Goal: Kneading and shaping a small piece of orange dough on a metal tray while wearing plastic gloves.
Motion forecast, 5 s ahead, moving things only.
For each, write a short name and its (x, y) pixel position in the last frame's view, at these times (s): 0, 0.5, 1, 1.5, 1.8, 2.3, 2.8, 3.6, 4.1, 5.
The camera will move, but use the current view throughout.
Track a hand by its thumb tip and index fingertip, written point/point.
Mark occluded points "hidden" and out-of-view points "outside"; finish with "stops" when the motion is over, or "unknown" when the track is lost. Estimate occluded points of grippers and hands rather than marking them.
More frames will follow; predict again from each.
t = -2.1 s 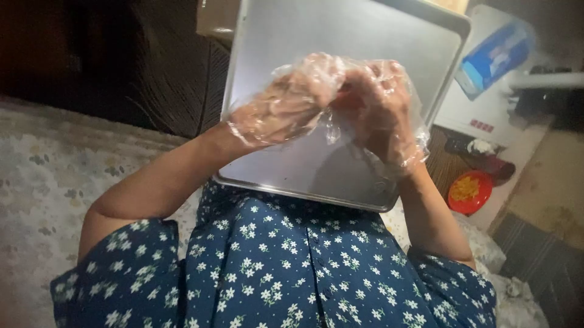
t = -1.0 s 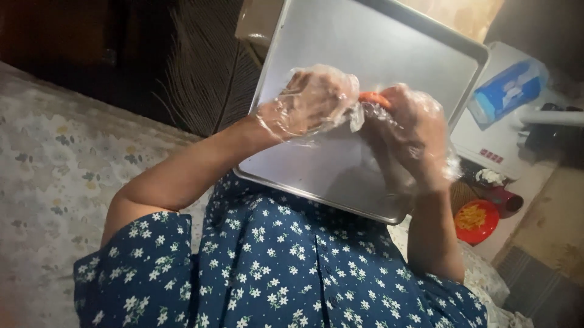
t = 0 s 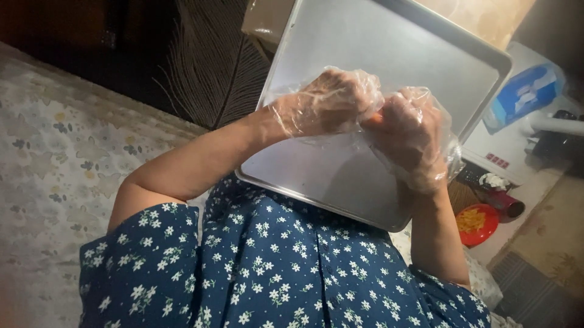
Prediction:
small piece of orange dough: (376, 118) (373, 123) (374, 130) (384, 116) (379, 120) (376, 125) (382, 120) (378, 128) (385, 124) (386, 104)
left hand: (364, 112)/(368, 99) (350, 121)/(347, 106) (340, 131)/(328, 129) (361, 116)/(366, 118) (338, 94)/(356, 101) (326, 107)/(339, 103) (358, 120)/(353, 121) (338, 131)/(366, 102) (353, 121)/(340, 123) (361, 109)/(347, 116)
right hand: (374, 109)/(380, 121) (370, 138)/(381, 126) (364, 138)/(367, 120) (377, 130)/(383, 131) (399, 173)/(384, 124) (377, 139)/(383, 110) (400, 142)/(392, 115) (375, 150)/(396, 111) (372, 126)/(375, 112) (370, 107)/(378, 96)

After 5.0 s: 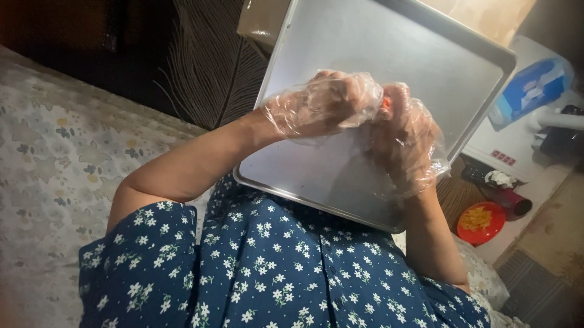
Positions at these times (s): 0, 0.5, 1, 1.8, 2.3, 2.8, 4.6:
small piece of orange dough: (386, 104) (371, 131) (367, 142) (376, 134) (383, 129) (369, 105) (371, 94)
left hand: (360, 109)/(346, 117) (340, 104)/(343, 103) (351, 169)/(354, 120) (371, 117)/(362, 124) (326, 108)/(348, 111) (409, 200)/(415, 144) (358, 119)/(355, 104)
right hand: (369, 108)/(377, 97) (365, 130)/(365, 127) (362, 145)/(371, 113) (379, 128)/(382, 136) (395, 203)/(394, 134) (484, 189)/(546, 101) (382, 122)/(387, 90)

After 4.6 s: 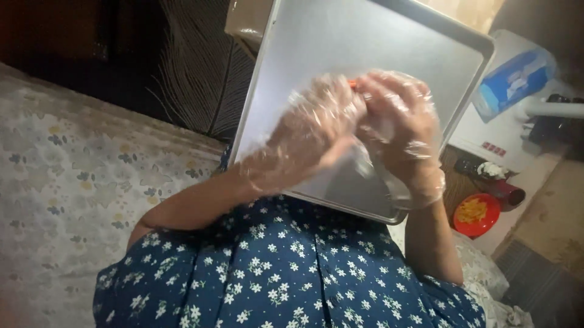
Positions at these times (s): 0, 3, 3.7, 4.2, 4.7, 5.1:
small piece of orange dough: (354, 86) (369, 107) (370, 102) (371, 98) (368, 103) (366, 102)
left hand: (343, 110)/(339, 96) (359, 91)/(384, 98) (358, 74)/(356, 76) (340, 81)/(346, 84) (335, 120)/(349, 74) (336, 102)/(356, 82)
right hand: (366, 113)/(368, 81) (389, 177)/(409, 142) (364, 100)/(363, 108) (372, 120)/(381, 92) (382, 122)/(400, 92) (370, 100)/(380, 95)

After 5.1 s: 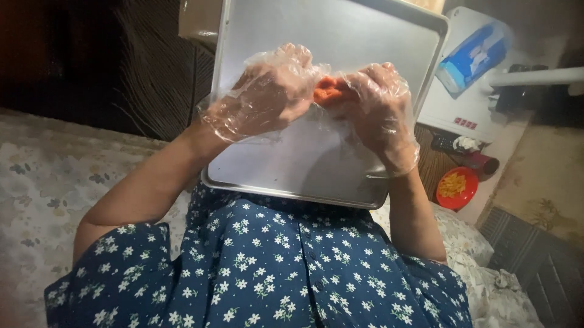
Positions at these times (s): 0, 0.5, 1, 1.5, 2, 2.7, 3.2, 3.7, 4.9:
small piece of orange dough: (329, 91) (328, 73) (315, 99) (329, 83) (324, 69) (324, 84) (310, 76) (334, 70) (309, 79)
left hand: (301, 95)/(317, 73) (293, 75)/(310, 73) (297, 100)/(297, 75) (271, 80)/(318, 79) (285, 72)/(294, 74) (280, 75)/(291, 65) (300, 95)/(281, 87) (321, 102)/(319, 71) (321, 78)/(314, 46)
right hand: (331, 89)/(341, 83) (352, 82)/(348, 86) (347, 124)/(364, 86) (325, 113)/(318, 87) (318, 117)/(319, 68) (334, 101)/(336, 53) (357, 111)/(341, 70) (344, 57)/(332, 62) (319, 98)/(316, 78)

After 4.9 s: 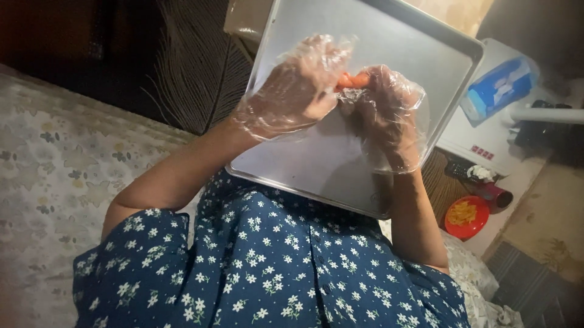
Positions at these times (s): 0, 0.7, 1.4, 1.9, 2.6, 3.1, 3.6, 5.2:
small piece of orange dough: (352, 82) (347, 69) (350, 65) (338, 80) (355, 98) stops
left hand: (356, 85)/(354, 54) (312, 60)/(339, 64) (303, 70)/(327, 69) (347, 105)/(333, 61) (401, 83)/(393, 19) (419, 88)/outside (332, 1)/outside (340, 68)/(386, 66)
right hand: (353, 104)/(354, 84) (355, 78)/(350, 72) (346, 81)/(352, 66) (339, 109)/(332, 83) (355, 114)/(366, 109) (343, 121)/(324, 128) (328, 125)/(371, 100) (366, 107)/(353, 92)

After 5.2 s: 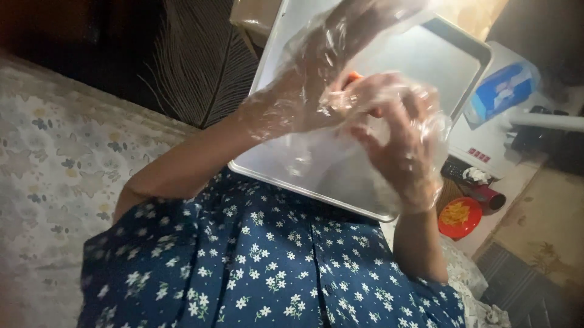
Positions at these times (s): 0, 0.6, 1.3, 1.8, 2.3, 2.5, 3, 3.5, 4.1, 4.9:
small piece of orange dough: (354, 79) (368, 90) (367, 93) (362, 109) (373, 105) (373, 102) (372, 96) (369, 84) (364, 95) (361, 92)
left hand: (353, 68)/(401, 69) (343, 96)/(348, 95) (336, 87)/(344, 89) (338, 101)/(351, 74) (335, 112)/(349, 92) (346, 98)/(355, 84) (358, 76)/(352, 89) (353, 116)/(360, 106) (357, 84)/(359, 88) (348, 98)/(335, 101)
right hand: (374, 109)/(363, 93) (355, 99)/(361, 96) (382, 104)/(388, 120) (370, 112)/(391, 81) (357, 114)/(369, 106) (367, 111)/(372, 107) (358, 115)/(369, 97) (360, 127)/(374, 91) (391, 136)/(395, 78) (353, 99)/(347, 90)

